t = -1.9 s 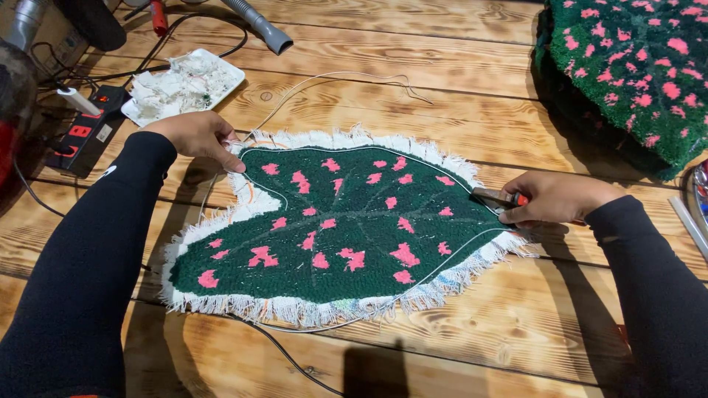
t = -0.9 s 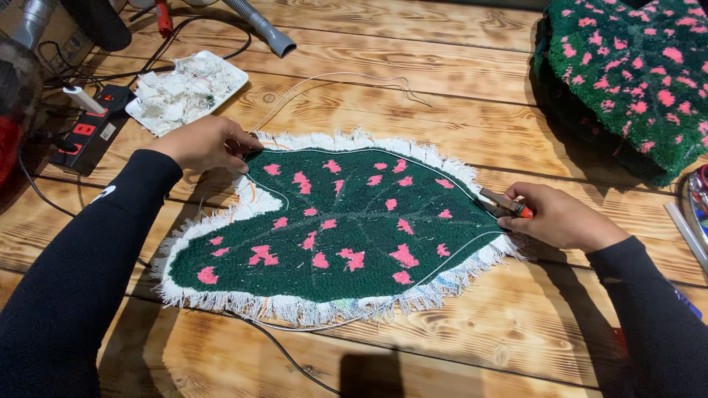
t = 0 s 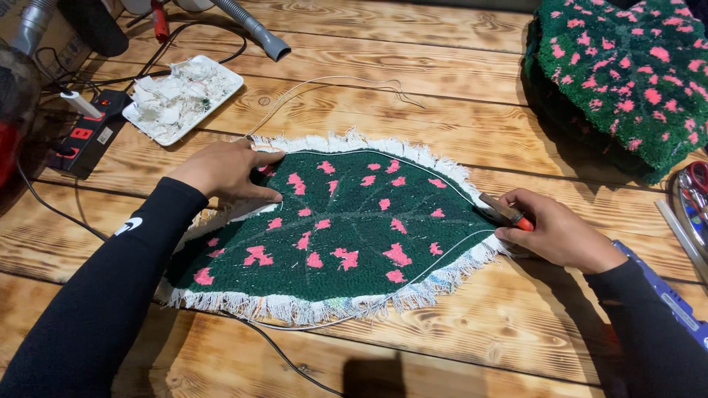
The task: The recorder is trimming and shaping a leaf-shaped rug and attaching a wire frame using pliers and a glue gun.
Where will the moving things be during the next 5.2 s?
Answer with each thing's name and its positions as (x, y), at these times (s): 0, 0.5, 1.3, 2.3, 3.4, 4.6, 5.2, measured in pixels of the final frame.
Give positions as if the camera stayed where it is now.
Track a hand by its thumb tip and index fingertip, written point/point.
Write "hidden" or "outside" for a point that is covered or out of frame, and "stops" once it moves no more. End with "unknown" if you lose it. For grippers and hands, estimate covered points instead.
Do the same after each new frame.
left hand: (279, 203)/(279, 156) (275, 204)/(277, 155) (267, 192)/(278, 156) (272, 201)/(274, 154) (255, 188)/(269, 151) stops

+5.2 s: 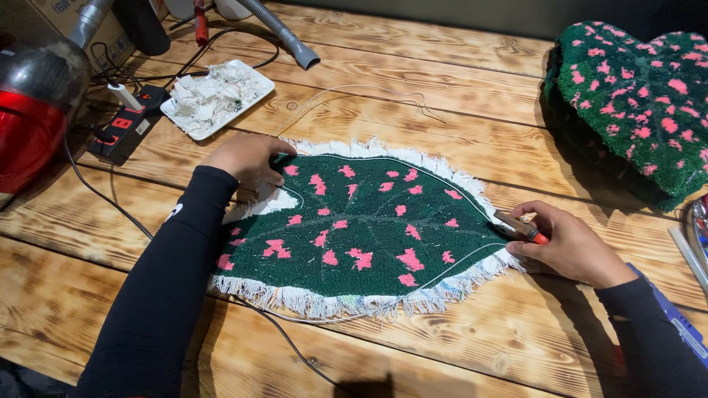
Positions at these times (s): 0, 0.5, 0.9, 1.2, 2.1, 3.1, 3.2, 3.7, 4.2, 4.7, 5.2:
left hand: (280, 186)/(292, 152) (280, 181)/(294, 157) (281, 181)/(295, 157) (281, 182)/(295, 157) (282, 184)/(292, 152) (281, 183)/(289, 150) (281, 183)/(286, 147) (265, 167)/(276, 146) stops

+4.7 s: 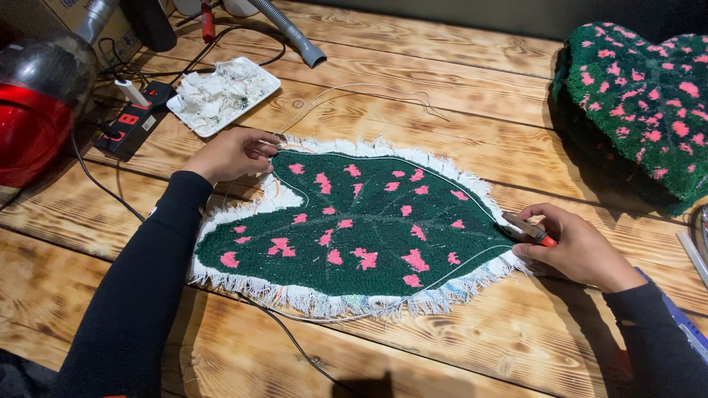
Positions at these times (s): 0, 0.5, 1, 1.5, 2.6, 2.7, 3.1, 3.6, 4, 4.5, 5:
red-handled pliers: (537, 233) (537, 233) (536, 232) (537, 235) (535, 232) (535, 231) (538, 232) (575, 217) (572, 226) (582, 244) (575, 250)
thin bent wire frame: (392, 156) (391, 156) (391, 156) (392, 158) (400, 156) (399, 154) (404, 156) stops
left hand: (267, 168)/(278, 144) (268, 170)/(277, 145) (269, 171)/(278, 145) (269, 170)/(281, 148) (492, 253)/(485, 205) stops
right hand: (512, 250)/(518, 224) (511, 249)/(519, 224) (511, 250)/(519, 224) (513, 252)/(518, 224) (516, 252)/(522, 217) (514, 252)/(521, 217) (519, 252)/(526, 218) (567, 232)/(565, 214) (569, 239)/(583, 229) (583, 257)/(594, 238) (583, 264)/(587, 244)

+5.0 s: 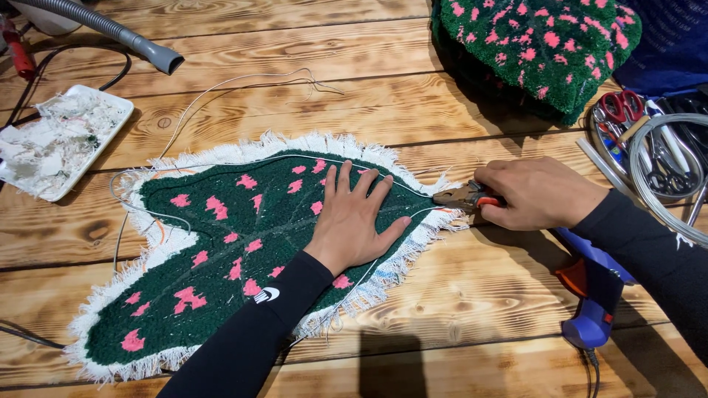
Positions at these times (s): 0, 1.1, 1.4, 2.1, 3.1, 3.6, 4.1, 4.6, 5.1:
red-handled pliers: (478, 198) (484, 197) (478, 196) (436, 188) (469, 188) (444, 181) stops
left hand: (407, 221)/(387, 179) (407, 222)/(385, 178) (406, 222)/(385, 178) (404, 222)/(383, 177) (404, 224)/(382, 179) (404, 224)/(382, 179) (408, 256)/(399, 197) (146, 195)/(135, 168) (155, 193)/(152, 180)
right hand: (486, 209)/(487, 189) (500, 201)/(501, 190) (493, 201)/(490, 188) (441, 191)/(441, 181) (455, 222)/(484, 205) (433, 198)/(440, 199) stops

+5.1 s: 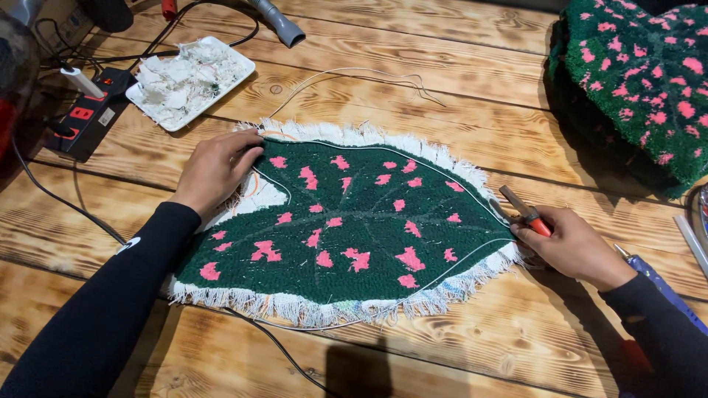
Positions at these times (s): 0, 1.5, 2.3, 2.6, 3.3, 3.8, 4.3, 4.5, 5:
red-handled pliers: (530, 216) (531, 219) (530, 218) (526, 224) (512, 230) (523, 227) (523, 220) stops
left hand: (259, 152)/(259, 139) (282, 191)/(268, 143) (293, 200)/(267, 140) (293, 200)/(267, 141) (295, 200)/(269, 139) (295, 202)/(269, 143) (295, 203)/(272, 146) (297, 198)/(274, 140) (468, 279)/(466, 235)
right hand: (514, 232)/(515, 234) (511, 234)/(517, 236) (514, 232)/(524, 231) (522, 238)/(535, 233) (517, 244)/(529, 232) (523, 240)/(533, 232) (517, 231)/(536, 228) (521, 235)/(534, 228) (520, 233)/(530, 218)

